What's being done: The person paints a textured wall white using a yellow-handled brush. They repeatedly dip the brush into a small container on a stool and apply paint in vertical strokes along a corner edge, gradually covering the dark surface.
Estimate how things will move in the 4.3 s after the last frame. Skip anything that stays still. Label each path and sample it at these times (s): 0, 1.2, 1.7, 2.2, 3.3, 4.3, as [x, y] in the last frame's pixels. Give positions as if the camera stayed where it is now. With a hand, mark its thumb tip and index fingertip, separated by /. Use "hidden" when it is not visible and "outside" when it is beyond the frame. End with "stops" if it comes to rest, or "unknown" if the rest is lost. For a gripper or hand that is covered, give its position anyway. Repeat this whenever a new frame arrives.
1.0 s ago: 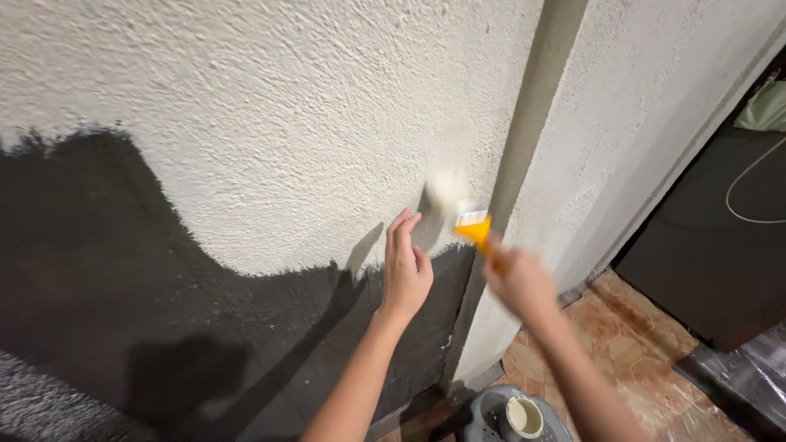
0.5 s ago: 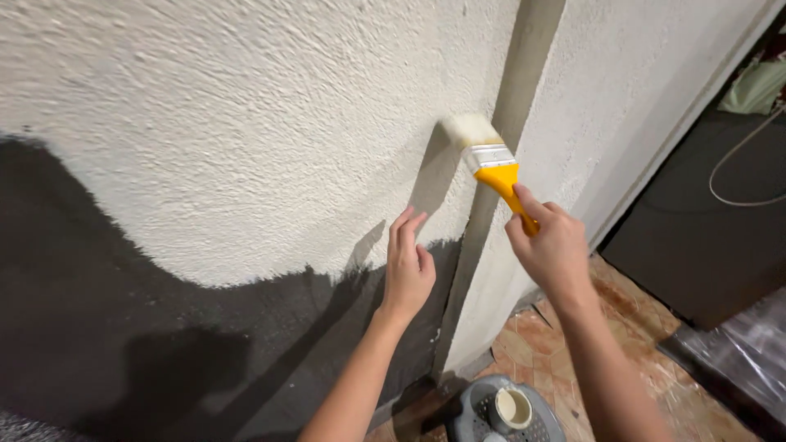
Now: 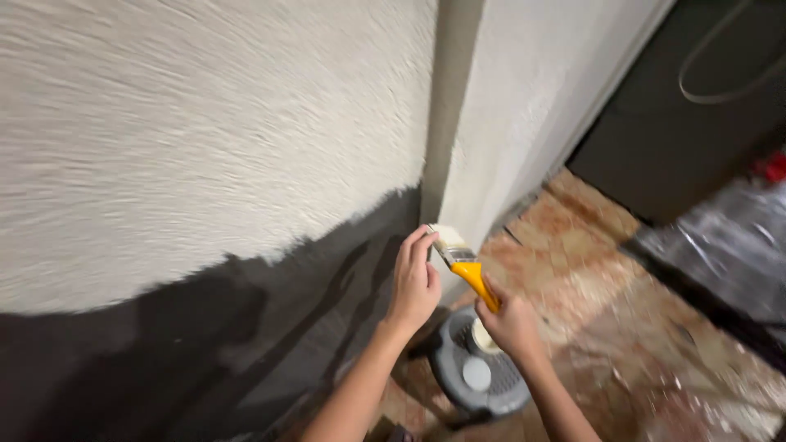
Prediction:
yellow-handled paintbrush: [465, 269] [505, 365] [503, 355] [505, 352] [513, 387] [507, 370]
left hand: [426, 265]/[433, 233] [455, 403]/[451, 364] [450, 423]/[445, 386] [447, 423]/[444, 388] outside/[400, 419] outside/[400, 421]
right hand: [479, 300]/[487, 275] [519, 388]/[521, 384] [515, 376]/[514, 371] [520, 369]/[518, 364] [524, 407]/[509, 405] [518, 387]/[505, 387]

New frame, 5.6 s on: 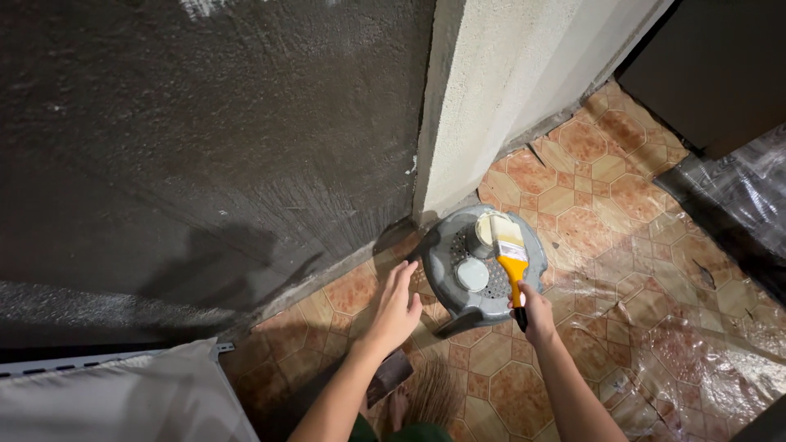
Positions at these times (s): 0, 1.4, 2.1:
yellow-handled paintbrush: [513, 264] [347, 212] [274, 262]
left hand: [416, 295]/[414, 261] [269, 276]/[248, 243] [242, 317]/[216, 287]
right hand: [521, 282]/[512, 288] [368, 228]/[342, 233] [302, 275]/[278, 288]

